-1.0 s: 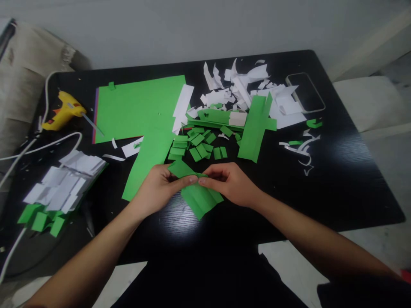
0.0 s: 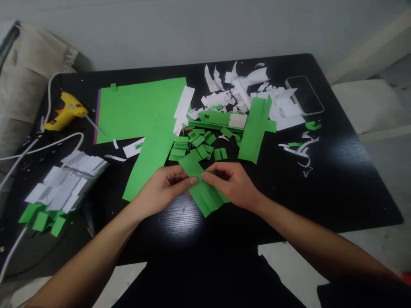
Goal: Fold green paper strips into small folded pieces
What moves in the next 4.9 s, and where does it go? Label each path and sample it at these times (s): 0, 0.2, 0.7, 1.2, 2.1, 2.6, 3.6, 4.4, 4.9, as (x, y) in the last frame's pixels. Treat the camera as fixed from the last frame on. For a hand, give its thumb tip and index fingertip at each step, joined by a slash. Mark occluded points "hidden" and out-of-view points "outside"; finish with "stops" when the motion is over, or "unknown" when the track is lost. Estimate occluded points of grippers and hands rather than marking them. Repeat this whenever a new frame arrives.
creased green paper strip: (203, 184) (207, 177) (203, 179) (202, 176) (184, 177) (188, 176) (198, 177) (198, 183) (198, 183)
left hand: (198, 180)/(194, 187) (194, 180)/(192, 186) (194, 177)/(191, 184) (194, 174)/(190, 180) (187, 181)/(188, 178) (181, 205)/(192, 169) (193, 173)/(192, 169) (190, 178)/(198, 180) (195, 176)/(194, 177)
right hand: (197, 178)/(202, 183) (204, 167)/(209, 173) (200, 173)/(204, 176) (200, 172)/(203, 174) (199, 191)/(201, 166) (202, 183)/(201, 175) (202, 173)/(206, 168) (199, 179)/(198, 176) (200, 176)/(199, 178)

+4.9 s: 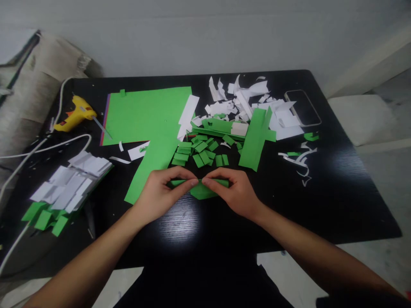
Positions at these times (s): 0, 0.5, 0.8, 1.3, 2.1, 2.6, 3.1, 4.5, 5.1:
creased green paper strip: (200, 187) (196, 180) (194, 180) (196, 171) (197, 172) (199, 170) (198, 176) (201, 171) (203, 167)
left hand: (197, 180)/(196, 182) (190, 172)/(188, 174) (190, 170)/(187, 173) (190, 172)/(183, 157) (197, 185)/(193, 179) (190, 179)/(182, 175) (199, 183)/(185, 149) (197, 185)/(194, 184) (194, 179)/(193, 165)
right hand: (203, 180)/(202, 183) (213, 165)/(212, 170) (200, 195)/(199, 183) (200, 190)/(200, 178) (200, 190)/(200, 178) (207, 178)/(223, 177) (201, 195)/(205, 169) (203, 187)/(205, 182) (205, 179)/(207, 174)

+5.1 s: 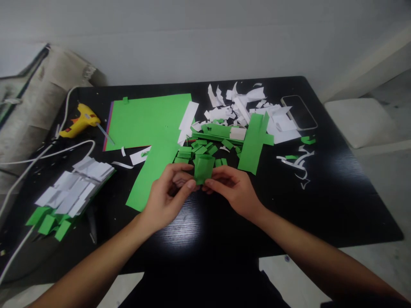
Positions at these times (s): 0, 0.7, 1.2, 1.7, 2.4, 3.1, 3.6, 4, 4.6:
creased green paper strip: (203, 171) (204, 183) (205, 183) (204, 185) (204, 191) (198, 196) (201, 191) (201, 198) (199, 200)
left hand: (195, 183)/(193, 169) (200, 187)/(200, 182) (201, 186)/(199, 185) (201, 186)/(197, 189) (197, 182)/(196, 184) (196, 178)/(195, 190) (197, 185)/(200, 176) (192, 184)/(198, 183) (190, 183)/(199, 185)
right hand: (204, 183)/(207, 177) (203, 186)/(207, 178) (203, 183)/(208, 178) (202, 185)/(206, 179) (202, 185)/(206, 182) (205, 187)/(204, 181) (204, 183)/(206, 180) (205, 186)/(205, 183) (210, 186)/(204, 188)

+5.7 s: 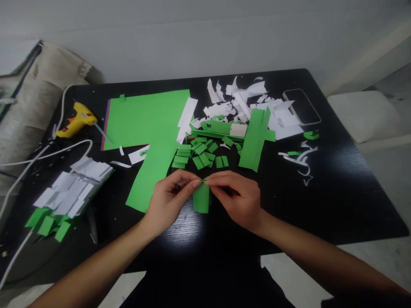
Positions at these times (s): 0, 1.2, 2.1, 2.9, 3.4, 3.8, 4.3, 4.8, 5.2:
creased green paper strip: (201, 197) (203, 196) (201, 195) (199, 196) (198, 191) (198, 197) (201, 194) (206, 187) (208, 184)
left hand: (199, 181)/(200, 183) (198, 184)/(200, 184) (199, 184)/(200, 184) (195, 181)/(197, 183) (193, 177)/(195, 180) (197, 182)/(197, 184) (195, 179)/(195, 185) (195, 179)/(201, 168) (195, 177)/(198, 175)
right hand: (211, 183)/(205, 187) (205, 185)/(203, 184) (205, 184)/(204, 183) (203, 183)/(204, 186) (204, 184)/(202, 183) (202, 186)/(198, 185) (205, 180)/(203, 185) (209, 171)/(203, 169) (208, 178)/(203, 174)

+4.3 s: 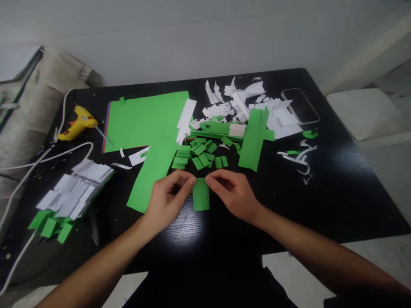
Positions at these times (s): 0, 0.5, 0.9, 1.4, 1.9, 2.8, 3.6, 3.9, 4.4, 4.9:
creased green paper strip: (201, 194) (206, 187) (208, 184) (205, 178) (201, 172) (201, 180) stops
left hand: (195, 179)/(195, 186) (194, 180)/(200, 169) (194, 177)/(197, 175) (192, 183)/(196, 169) (197, 187)/(197, 179) (192, 182)/(199, 187) (198, 182)/(191, 177) (197, 184)/(194, 177) (197, 183)/(193, 177) (198, 182)/(190, 175)
right hand: (204, 181)/(202, 185) (208, 171)/(202, 169) (207, 178)/(202, 174) (205, 176)/(204, 179) (205, 176)/(204, 175) (212, 179)/(205, 182) (203, 184)/(206, 182) (204, 181)/(207, 178) (204, 183)/(209, 177) (203, 186)/(210, 177)

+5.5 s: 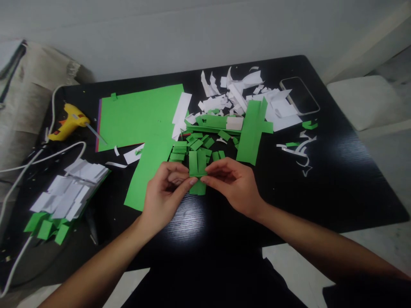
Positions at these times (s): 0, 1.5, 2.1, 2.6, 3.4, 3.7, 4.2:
left hand: (195, 179)/(187, 173) (193, 182)/(192, 180) (195, 179)/(193, 183) (196, 178)/(194, 180) (195, 177)/(196, 175) (194, 177)/(194, 176) (194, 177)/(194, 179)
right hand: (201, 181)/(207, 172) (200, 182)/(206, 177) (200, 183)/(213, 174) (200, 182)/(211, 167) (201, 181)/(207, 173) (200, 180)/(206, 173) (197, 182)/(206, 181)

